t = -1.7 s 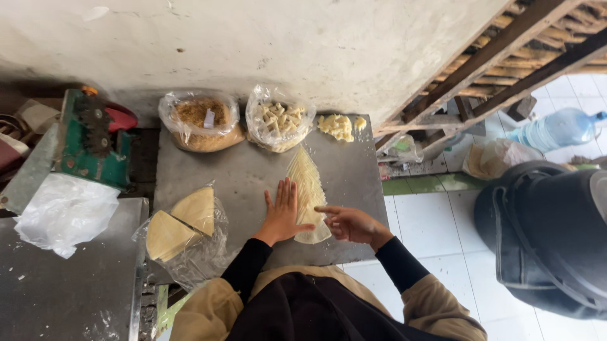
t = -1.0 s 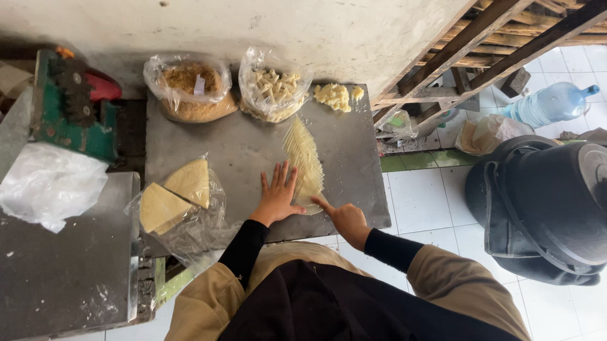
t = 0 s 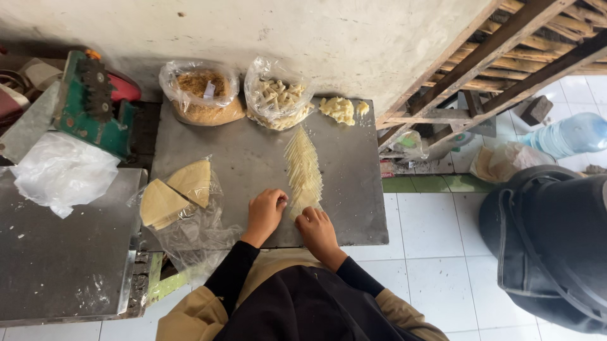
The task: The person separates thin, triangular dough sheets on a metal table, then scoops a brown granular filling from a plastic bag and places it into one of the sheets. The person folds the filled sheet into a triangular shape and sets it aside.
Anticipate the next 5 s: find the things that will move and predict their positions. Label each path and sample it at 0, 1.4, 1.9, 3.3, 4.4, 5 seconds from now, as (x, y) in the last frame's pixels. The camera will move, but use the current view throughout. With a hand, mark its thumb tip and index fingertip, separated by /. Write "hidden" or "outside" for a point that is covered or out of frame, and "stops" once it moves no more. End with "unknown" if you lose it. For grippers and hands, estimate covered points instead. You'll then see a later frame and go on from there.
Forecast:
single triangular dough sheet: (304, 204) (257, 149) (224, 181) (232, 182) (241, 183) (241, 183)
left hand: (284, 203)/(284, 200) (225, 203)/(225, 197) (210, 190)/(210, 185) (217, 200)/(219, 195) (168, 112)/(160, 101) (227, 190)/(212, 182)
right hand: (299, 224)/(300, 222) (261, 146)/(260, 142) (211, 124)/(213, 122) (242, 184)/(234, 174) (188, 67)/(188, 60) (187, 80)/(184, 82)

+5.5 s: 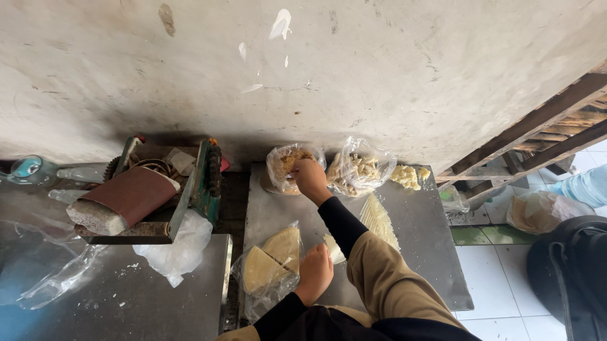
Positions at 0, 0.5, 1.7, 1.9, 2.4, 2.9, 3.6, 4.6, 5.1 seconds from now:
single triangular dough sheet: (335, 250) (335, 250) (336, 255) (337, 255) (341, 256) (341, 256) (348, 256) (349, 252) (351, 250)
small metal spoon: (291, 175) (315, 175) (336, 261) (338, 261) (325, 215) (311, 170) (301, 164) stops
left hand: (330, 257)/(324, 254) (323, 263)/(321, 248) (328, 265)/(325, 250) (330, 266)/(325, 251) (331, 272)/(321, 260) (331, 269)/(323, 266) (338, 270)/(334, 270) (354, 273)/(352, 264) (354, 267)/(353, 264)
right hand: (292, 172)/(293, 171) (316, 176)/(317, 172) (352, 265)/(345, 262) (352, 265)/(349, 264) (361, 262)/(359, 261) (331, 186)/(335, 177) (364, 263)/(368, 259) (359, 264)/(356, 257) (360, 269)/(355, 261)

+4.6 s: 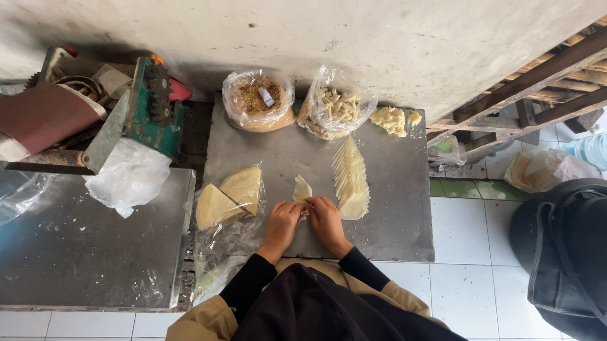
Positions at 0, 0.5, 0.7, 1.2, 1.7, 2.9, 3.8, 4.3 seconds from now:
single triangular dough sheet: (302, 194) (304, 192) (304, 192) (302, 192) (301, 189) (300, 188) (298, 188) (296, 165)
left hand: (304, 216)/(303, 206) (304, 210)/(303, 207) (305, 206)/(300, 206) (302, 200)/(294, 198) (300, 200)/(296, 199) (293, 196)/(294, 194) (295, 192)/(291, 192) (294, 157)/(283, 150)
right hand: (309, 207)/(307, 199) (310, 212)/(306, 204) (310, 211)/(307, 203) (307, 199)/(309, 196) (310, 201)/(308, 198) (308, 197)/(306, 193) (306, 191)/(306, 188) (301, 160)/(308, 158)

